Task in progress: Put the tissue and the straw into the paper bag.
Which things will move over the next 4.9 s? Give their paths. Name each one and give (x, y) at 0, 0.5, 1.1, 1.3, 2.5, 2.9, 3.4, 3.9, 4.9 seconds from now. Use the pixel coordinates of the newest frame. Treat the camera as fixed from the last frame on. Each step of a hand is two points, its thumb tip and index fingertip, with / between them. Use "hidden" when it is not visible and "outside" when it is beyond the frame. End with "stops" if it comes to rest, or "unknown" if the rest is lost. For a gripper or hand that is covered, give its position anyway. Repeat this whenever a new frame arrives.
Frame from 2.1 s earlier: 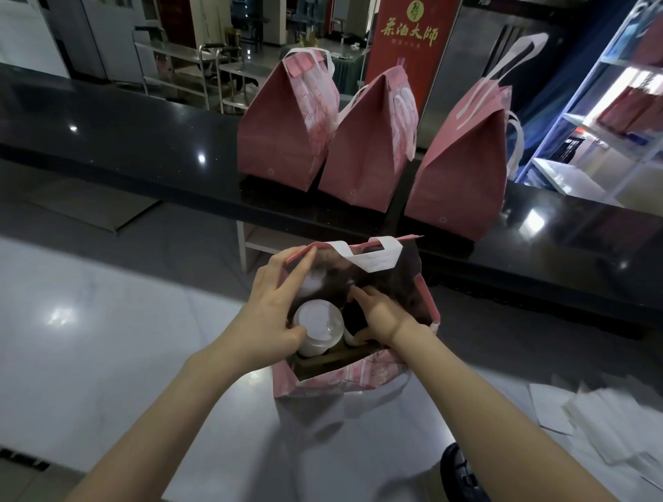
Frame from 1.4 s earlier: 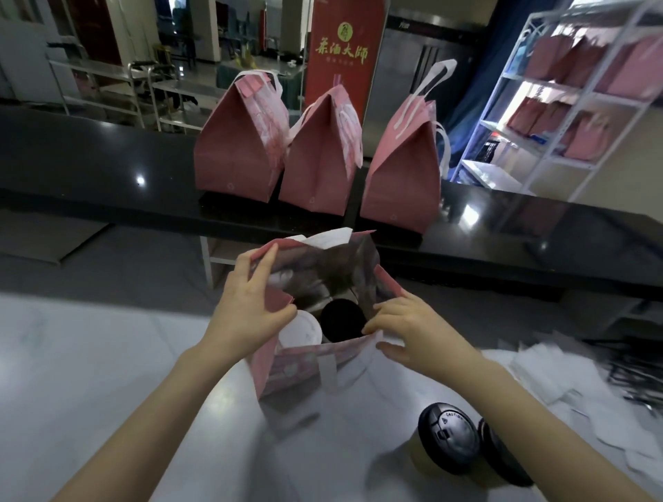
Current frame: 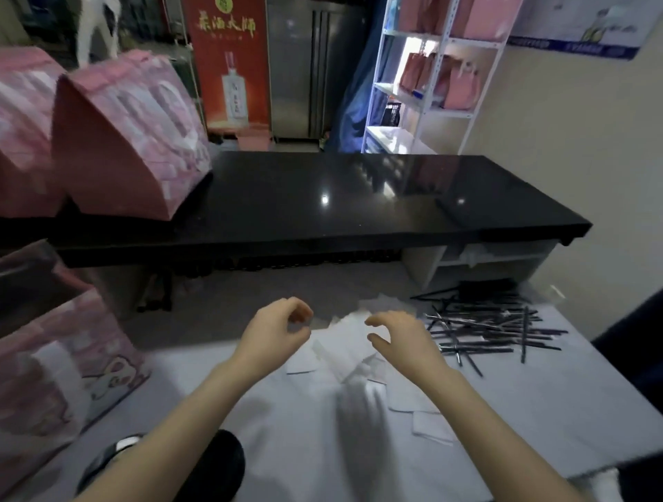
pink paper bag with white handles: (57, 362) (57, 362) (57, 362) (57, 362) (57, 362) (57, 362) (57, 362) (53, 374) (108, 370)
white tissue: (344, 347) (351, 342) (350, 343) (345, 345) (328, 363) (333, 362) (275, 348) outside outside
left hand: (306, 330)/(312, 318) (342, 338)/(337, 315) (335, 336)/(334, 323) (327, 337)/(330, 323) (317, 378)/(321, 346) (323, 370)/(322, 362) (261, 338)/(254, 319) outside outside
right hand: (370, 333)/(365, 319) (359, 338)/(372, 312) (359, 337)/(362, 319) (371, 327)/(364, 317) (340, 381)/(339, 369) (343, 379)/(344, 367) (286, 350)/(284, 331) outside (5, 316)/outside

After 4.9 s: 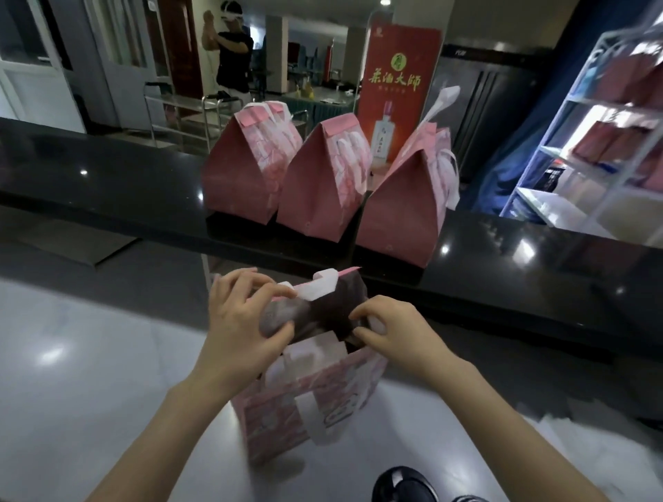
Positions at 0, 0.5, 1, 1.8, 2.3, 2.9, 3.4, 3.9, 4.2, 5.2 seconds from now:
pink paper bag with white handles: (309, 373) (268, 350) (268, 350) (268, 350) (268, 350) (285, 358) (304, 358) (299, 356) (295, 351) (293, 363)
black wrapped straw: hidden hidden hidden outside outside (352, 310) (293, 347) hidden hidden hidden
left hand: (288, 323)/(290, 296) (567, 375)/(579, 369) outside outside (646, 407)/(645, 404) (316, 330)/(313, 304) (253, 366)/(252, 306) (292, 381)/(274, 303) (279, 360)/(261, 277) (267, 335)/(260, 307)
right hand: (355, 330)/(347, 317) (604, 410)/(590, 399) outside outside outside (399, 310)/(393, 305) (324, 324)/(315, 325) (334, 334)/(325, 287) (359, 350)/(323, 271) (365, 333)/(340, 293)

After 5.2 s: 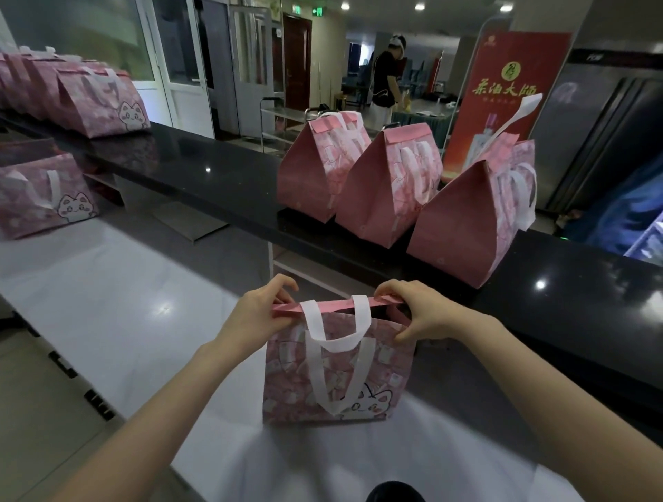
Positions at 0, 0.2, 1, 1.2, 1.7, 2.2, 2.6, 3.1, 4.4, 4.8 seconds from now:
pink paper bag with white handles: (337, 362) (336, 363) (333, 369) (333, 370) (333, 373) (334, 373) (331, 375) (326, 373) (247, 419) (249, 406)
left hand: (299, 319)/(297, 292) (301, 321)/(301, 295) (266, 322)/(280, 320) (278, 329)/(284, 325) (279, 326)/(285, 310) (320, 329)/(316, 314) (321, 323)/(317, 318) (317, 318)/(319, 314) (249, 399)/(243, 399) (240, 489)/(227, 399)
right hand: (393, 340)/(376, 295) (391, 339)/(380, 302) (392, 337)/(387, 325) (392, 337)/(386, 327) (395, 325)/(384, 314) (354, 332)/(349, 308) (363, 322)/(354, 324) (336, 323)/(331, 319) (307, 414)/(316, 375) (277, 482)/(296, 396)

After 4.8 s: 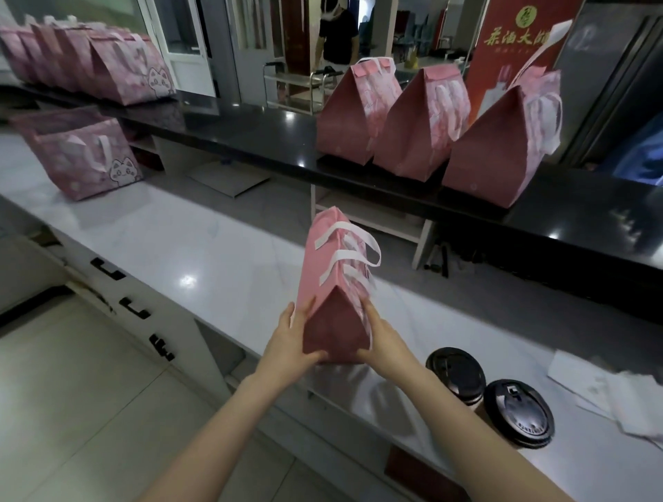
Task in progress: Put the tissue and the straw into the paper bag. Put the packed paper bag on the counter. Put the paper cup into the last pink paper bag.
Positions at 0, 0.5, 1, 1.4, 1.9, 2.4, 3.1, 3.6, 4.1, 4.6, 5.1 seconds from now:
pink paper bag with white handles: (336, 290) (273, 242) (226, 130) (271, 116) (298, 111) (296, 107) stops
pink paper bag with white handles: (80, 154) (80, 154) (80, 154) (80, 154) (80, 154) (80, 154) (80, 154) (90, 160) (108, 166) (172, 202) (283, 263)
left hand: (329, 355)/(310, 294) (248, 290)/(231, 235) (200, 169)/(177, 109) (238, 146)/(237, 92) (260, 134)/(266, 90) (254, 137)/(259, 107) (83, 154)/(87, 151) (39, 141)/(27, 117) (59, 153)/(50, 150) (114, 186)/(111, 183) (231, 251)/(233, 240)
right hand: (355, 352)/(363, 292) (290, 294)/(282, 239) (235, 175)/(225, 116) (271, 144)/(270, 94) (297, 136)/(299, 95) (282, 130)/(292, 111) (140, 152)/(142, 154) (82, 138)/(71, 119) (97, 140)/(100, 140) (156, 183)/(163, 183) (272, 271)/(281, 270)

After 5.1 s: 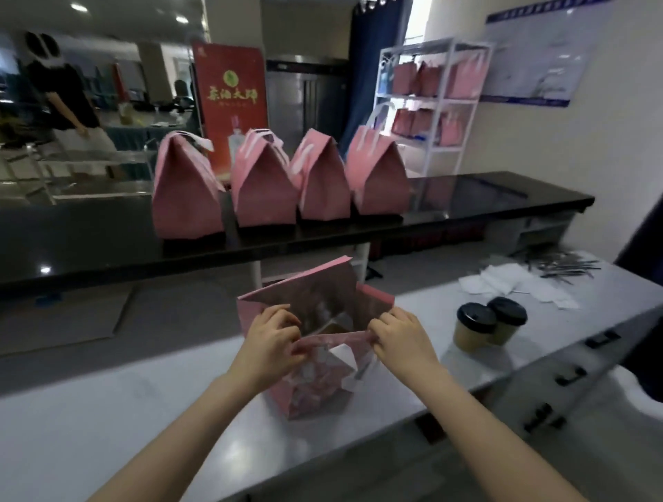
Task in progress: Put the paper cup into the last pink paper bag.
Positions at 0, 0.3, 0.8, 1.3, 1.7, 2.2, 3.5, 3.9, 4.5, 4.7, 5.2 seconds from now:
pink paper bag with white handles: (316, 340) (364, 320) (361, 308) (331, 303) (317, 302) (322, 300) (360, 300) (363, 301) (361, 299) (352, 304) (327, 304)
paper cup with black lid: (473, 327) (473, 327) (473, 327) (473, 327) (473, 326) (490, 286) (388, 294) (375, 294) (370, 291) (387, 287) (397, 294)
left hand: (307, 355)/(296, 345) (375, 316)/(363, 308) (391, 271)/(380, 265) (416, 280)/(412, 259) (434, 293)/(428, 275) (421, 280)/(416, 274) (403, 295)/(374, 253) (400, 299)/(373, 251) (395, 284)/(369, 244) (403, 280)/(377, 244) (432, 296)/(410, 259)
right hand: (372, 337)/(371, 332) (429, 303)/(427, 299) (432, 261)/(427, 257) (456, 265)/(447, 248) (489, 328)/(459, 304) (518, 297)/(490, 265) (409, 297)/(386, 270) (397, 295)/(373, 275) (389, 289)/(366, 266) (408, 274)/(393, 260) (515, 313)/(486, 295)

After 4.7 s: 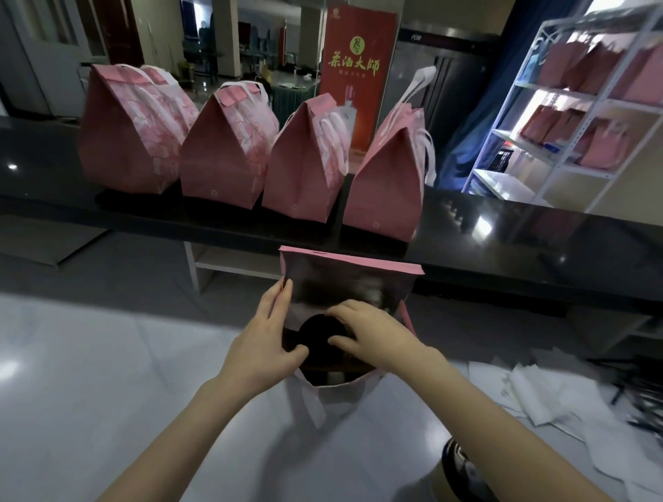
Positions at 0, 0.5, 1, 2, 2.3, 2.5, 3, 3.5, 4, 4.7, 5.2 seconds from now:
pink paper bag with white handles: (345, 326) (388, 360) (395, 377) (372, 349) (366, 340) (369, 337) (376, 332) (374, 325) (377, 345) (411, 367) (438, 363)
paper cup with black lid: (320, 337) (332, 352) (332, 352) (332, 352) (332, 352) (332, 352) (332, 352) (332, 352) (332, 352) hidden hidden
paper cup with black lid: (458, 473) (475, 476) (502, 453) (375, 341) (367, 330) (366, 331) (364, 337) (361, 334) (375, 327) (375, 327) hidden
left hand: (309, 344)/(289, 276) (344, 389)/(321, 319) (343, 406)/(324, 339) (340, 388)/(334, 304) (340, 383)/(331, 296) (338, 382)/(328, 296) (344, 379)/(321, 292) (362, 377)/(318, 288) (345, 362)/(336, 355) (396, 386)/(396, 376) (521, 361)/(527, 352)
right hand: (329, 337)/(323, 306) (478, 497)/(458, 427) outside/(498, 414) (391, 358)/(369, 316) (379, 349)/(362, 304) (382, 347)/(363, 303) (383, 341)/(364, 312) (379, 343)/(356, 307) (420, 357)/(415, 344) (443, 317)/(436, 312) (543, 338)/(533, 319)

